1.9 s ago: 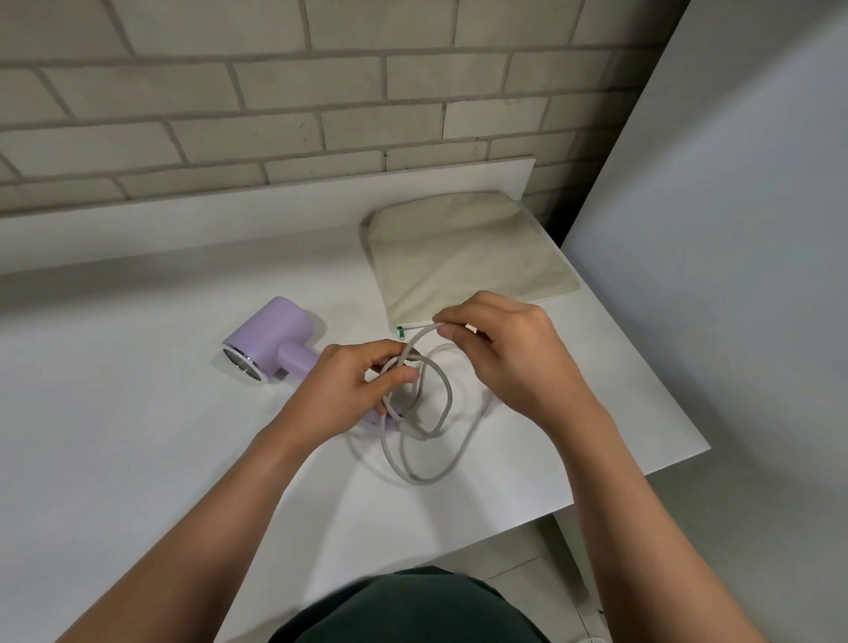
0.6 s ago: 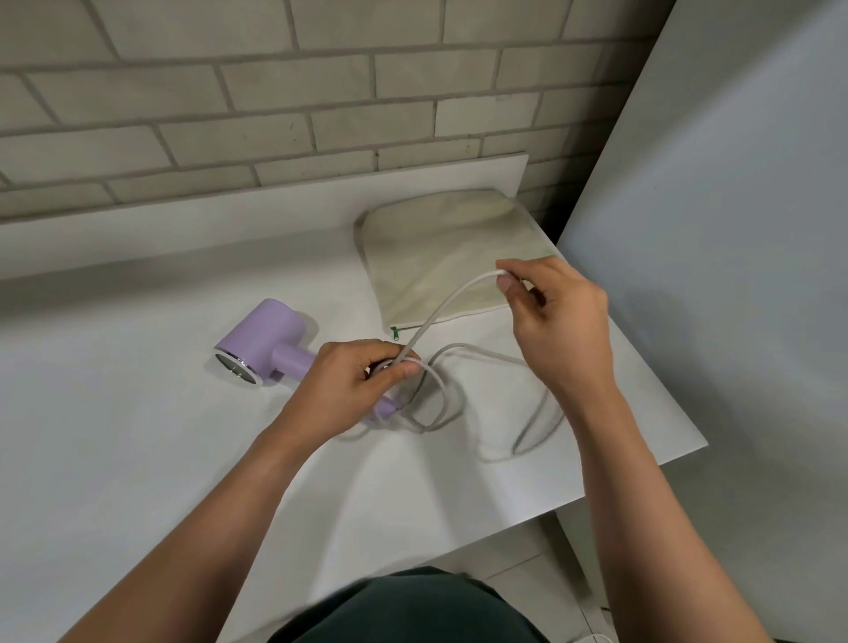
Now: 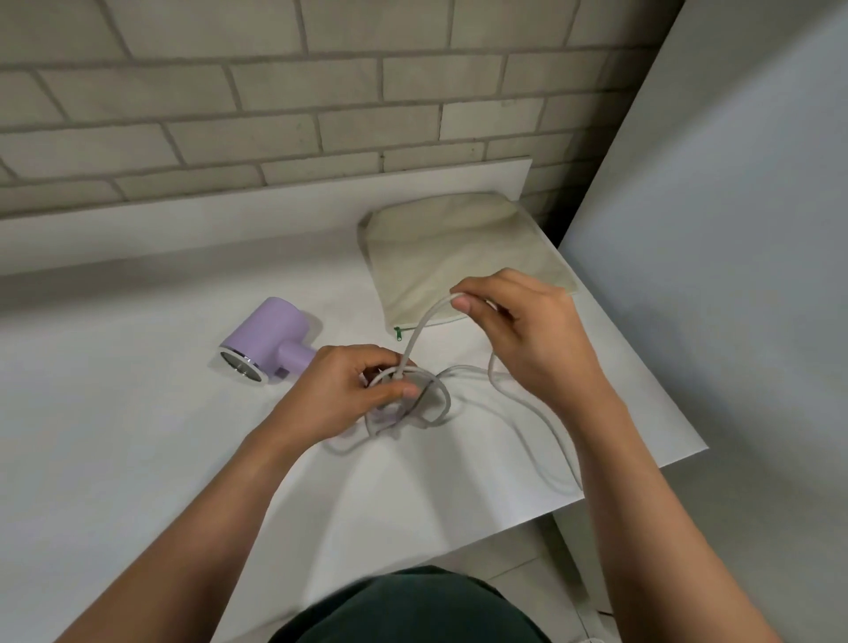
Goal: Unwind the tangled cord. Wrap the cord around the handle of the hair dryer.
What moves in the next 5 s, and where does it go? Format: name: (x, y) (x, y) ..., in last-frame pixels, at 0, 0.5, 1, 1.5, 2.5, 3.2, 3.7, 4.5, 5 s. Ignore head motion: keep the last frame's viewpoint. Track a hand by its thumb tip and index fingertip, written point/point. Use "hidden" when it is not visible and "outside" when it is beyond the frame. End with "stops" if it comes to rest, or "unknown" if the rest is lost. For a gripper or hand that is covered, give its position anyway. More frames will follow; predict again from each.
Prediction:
purple hair dryer with grey cord: (294, 355) (294, 355) (294, 355) (294, 355) (294, 355) (294, 355) (294, 355) (294, 355) (286, 373)
left hand: (413, 387)/(414, 373) (398, 364)/(405, 347) (400, 362)/(409, 353) (430, 382)/(439, 371) (440, 437)/(433, 341) (439, 477)/(443, 478) (466, 476)/(469, 471) (382, 434)/(398, 429) (324, 409)/(348, 382)
right hand: (462, 295)/(457, 291) (518, 273)/(508, 266) (549, 284)/(541, 282) (545, 339)/(537, 335) (432, 373)/(428, 367) (512, 351)/(498, 349) (581, 421)/(589, 371) (447, 444)/(443, 446) (423, 471)/(433, 449)

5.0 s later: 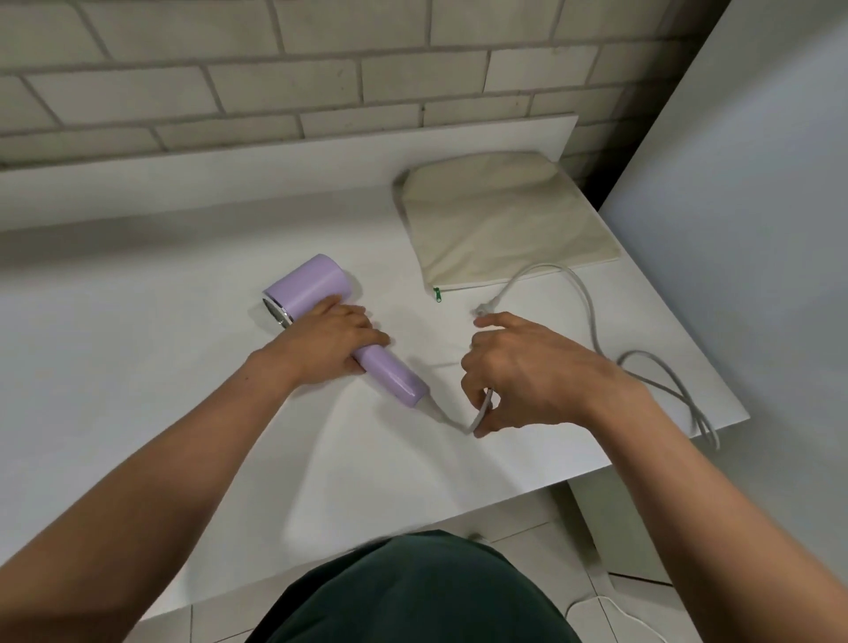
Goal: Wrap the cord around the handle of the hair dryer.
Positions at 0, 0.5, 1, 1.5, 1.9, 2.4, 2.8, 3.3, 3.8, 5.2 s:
purple hair dryer with grey cord: (338, 326) (331, 307) (332, 268) (357, 266) (372, 263) (368, 265) (348, 235) (346, 270) (365, 277) (326, 269)
left hand: (366, 367)/(389, 341) (370, 323)/(422, 293) (411, 304)/(424, 265) (429, 306)/(488, 245) (440, 299)/(506, 246) (425, 294)/(497, 260) (412, 250)/(467, 194) (427, 282)/(475, 240) (434, 300)/(466, 257) (389, 274)/(425, 222)
right hand: (474, 426)/(484, 405) (453, 326)/(455, 291) (456, 275)/(446, 262) (492, 308)/(494, 271) (510, 282)/(501, 256) (502, 302)/(479, 241) (478, 295)/(458, 300) (488, 226)/(486, 232) (489, 248)/(486, 248) (445, 312)/(437, 314)

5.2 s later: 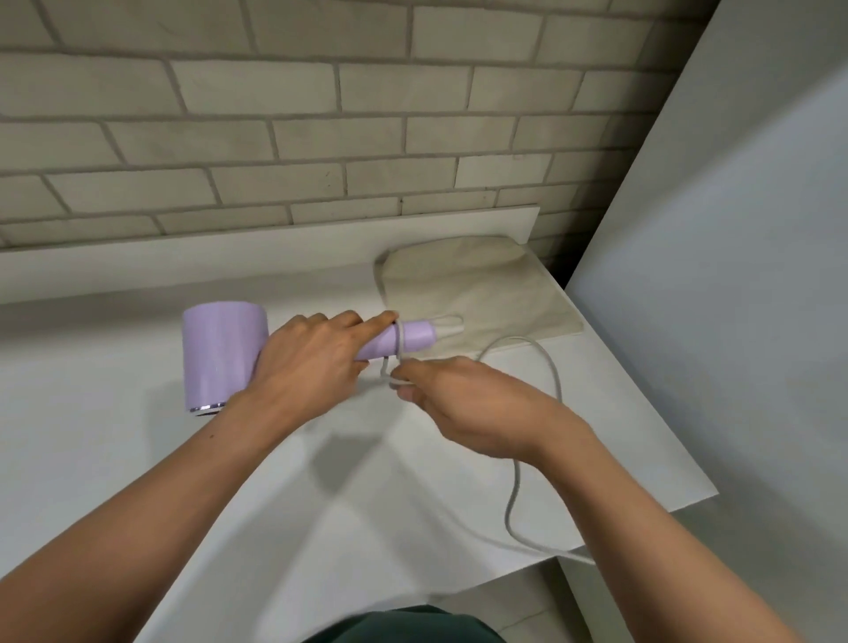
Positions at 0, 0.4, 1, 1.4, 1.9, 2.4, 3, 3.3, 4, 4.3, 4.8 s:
purple hair dryer with grey cord: (294, 351) (306, 362) (327, 375) (325, 366) (302, 342) (323, 366) (328, 372) (340, 368) (353, 366) (372, 359) (370, 372)
left hand: (359, 351)/(393, 305) (379, 369)/(420, 344) (386, 397)/(415, 368) (391, 382)/(423, 346) (368, 345)/(390, 306) (384, 378)/(403, 358) (395, 390)/(399, 357) (401, 389)/(416, 361) (416, 394)/(429, 363) (359, 304)/(302, 254) (362, 331)/(350, 329)
right hand: (405, 391)/(399, 392) (423, 338)/(424, 337) (430, 363)/(434, 357) (432, 360)/(419, 362) (414, 427)/(394, 418) (432, 328)/(427, 327) (442, 359)/(407, 351) (453, 412)/(421, 372) (444, 395)/(444, 370) (467, 396)/(460, 366) (436, 417)/(438, 382)

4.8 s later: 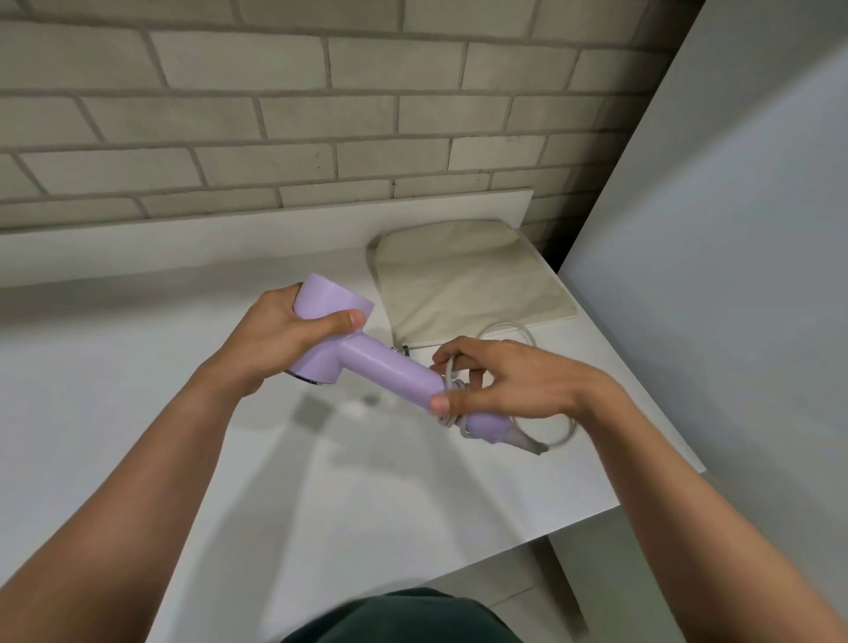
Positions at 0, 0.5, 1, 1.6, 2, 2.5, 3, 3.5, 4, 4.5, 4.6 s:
purple hair dryer with grey cord: (367, 355) (391, 310) (363, 315) (379, 357) (357, 324) (341, 317) (371, 367) (373, 326) (350, 305) (357, 333) (363, 344)
left hand: (359, 314)/(345, 313) (362, 266)/(357, 273) (339, 280)/(304, 284) (350, 313)/(335, 288) (326, 280)/(308, 265) (318, 278)/(271, 274) (351, 323)/(330, 297) (334, 284)/(327, 273) (322, 268)/(281, 269) (340, 301)/(288, 268) (352, 309)/(306, 273)
right hand: (435, 399)/(435, 365) (468, 368)/(457, 375) (484, 401)/(467, 407) (482, 293)/(479, 293) (417, 395)/(423, 382) (440, 392)/(425, 400) (489, 304)/(483, 289) (433, 365)/(409, 355) (442, 391)/(419, 388) (467, 291)/(466, 289) (471, 286)/(473, 277)

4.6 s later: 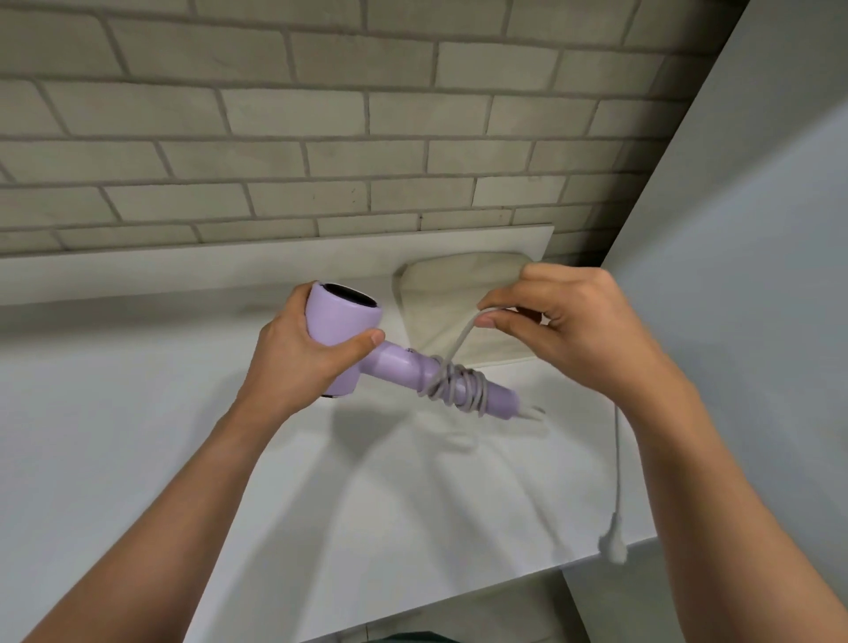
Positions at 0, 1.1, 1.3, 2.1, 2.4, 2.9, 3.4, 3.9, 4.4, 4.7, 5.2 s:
purple hair dryer with grey cord: (384, 361) (379, 299) (378, 319) (412, 406) (409, 389) (403, 323) (412, 376) (413, 387) (397, 314) (400, 341) (416, 364)
left hand: (376, 329)/(337, 296) (348, 266)/(311, 261) (356, 291)/(308, 281) (395, 378)/(371, 329) (381, 357)/(358, 310) (378, 298)/(330, 280) (405, 352)/(363, 305) (384, 348)/(371, 302) (369, 288)/(325, 265) (394, 316)/(341, 277) (425, 329)/(384, 288)
right hand: (483, 311)/(487, 304) (448, 393)/(422, 368) (464, 399)/(442, 394) (465, 339)/(459, 337) (479, 346)/(468, 333) (451, 415)/(430, 403) (494, 330)/(485, 333) (502, 338)/(473, 322) (429, 423)/(414, 400) (437, 408)/(420, 394) (456, 328)/(471, 301)

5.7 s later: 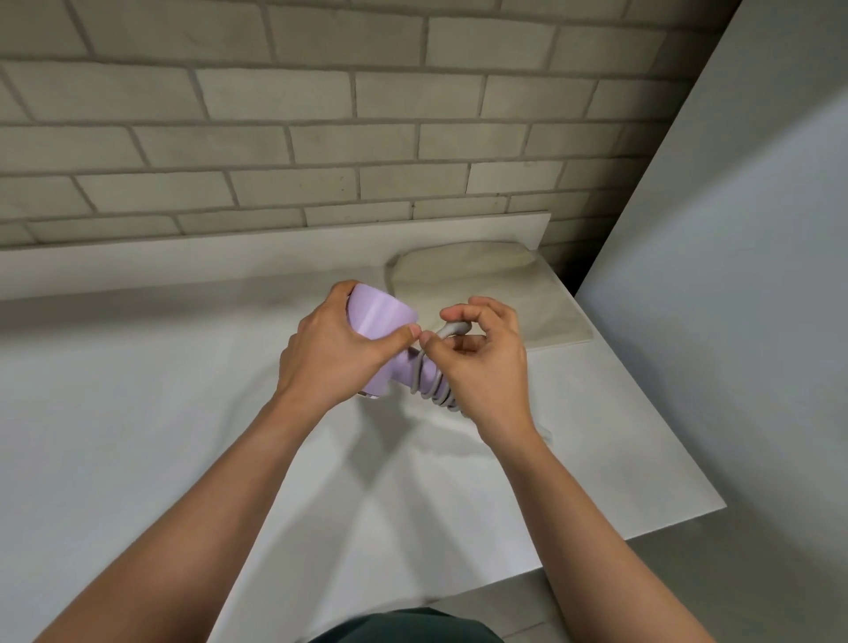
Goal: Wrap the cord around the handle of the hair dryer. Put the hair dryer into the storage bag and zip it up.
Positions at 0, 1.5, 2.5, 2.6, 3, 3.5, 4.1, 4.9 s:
purple hair dryer with grey cord: (407, 365) (397, 370) (403, 371) (398, 379) (382, 395) stops
left hand: (418, 327)/(370, 294) (395, 327)/(358, 320) (350, 381)/(342, 354) (367, 426)/(359, 388) (369, 440)/(373, 415) (349, 439)/(355, 421) (353, 437)/(352, 417) (402, 372)/(404, 351)
right hand: (424, 335)/(442, 319) (396, 403)/(420, 345) (390, 398)/(395, 388) (386, 407)/(389, 402) (373, 415)/(373, 422) (370, 418)/(366, 430) (374, 413)/(380, 420) (523, 370)/(527, 355)

